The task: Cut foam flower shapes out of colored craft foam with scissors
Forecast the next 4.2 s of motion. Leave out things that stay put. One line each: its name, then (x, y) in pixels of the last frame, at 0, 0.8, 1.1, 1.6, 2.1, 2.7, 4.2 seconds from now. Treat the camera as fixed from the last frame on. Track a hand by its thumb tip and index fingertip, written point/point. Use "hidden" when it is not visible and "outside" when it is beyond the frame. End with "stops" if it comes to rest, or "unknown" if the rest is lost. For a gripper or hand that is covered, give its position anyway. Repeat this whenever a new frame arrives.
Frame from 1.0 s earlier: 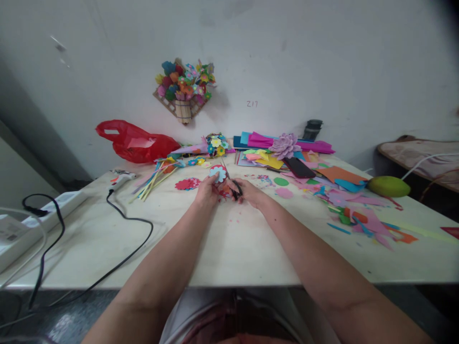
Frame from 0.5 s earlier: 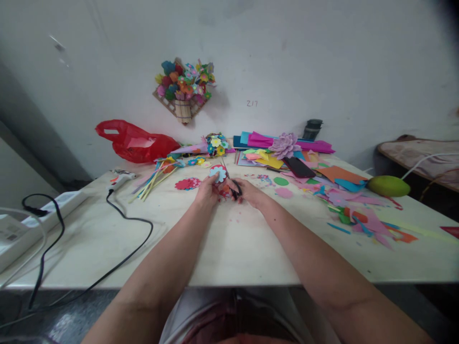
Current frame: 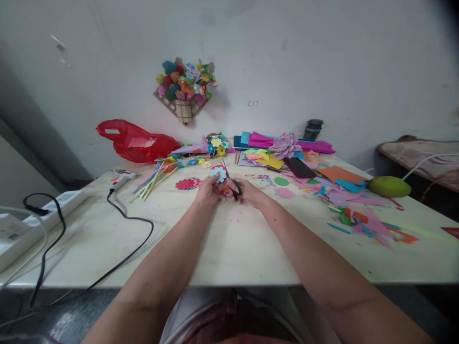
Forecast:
right hand: (225, 185)/(228, 188) (226, 186)/(230, 190) (226, 186)/(230, 190) (229, 188)/(231, 191) (229, 188)/(232, 191) (234, 187)/(235, 191) (233, 190)/(237, 194)

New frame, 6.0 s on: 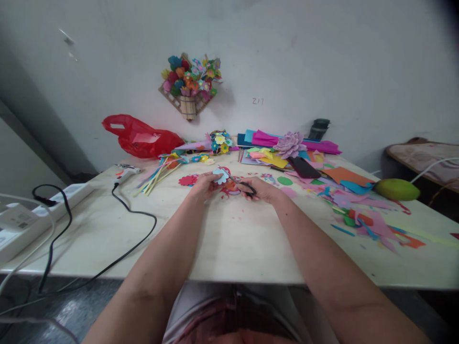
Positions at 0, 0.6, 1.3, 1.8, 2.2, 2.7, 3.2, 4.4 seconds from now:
right hand: (236, 187)/(239, 191) (236, 187)/(240, 191) (236, 185)/(236, 189) (235, 182)/(234, 185) (233, 181)/(235, 186) (228, 181)/(231, 186) (226, 183)/(228, 185) (229, 182)/(232, 187)

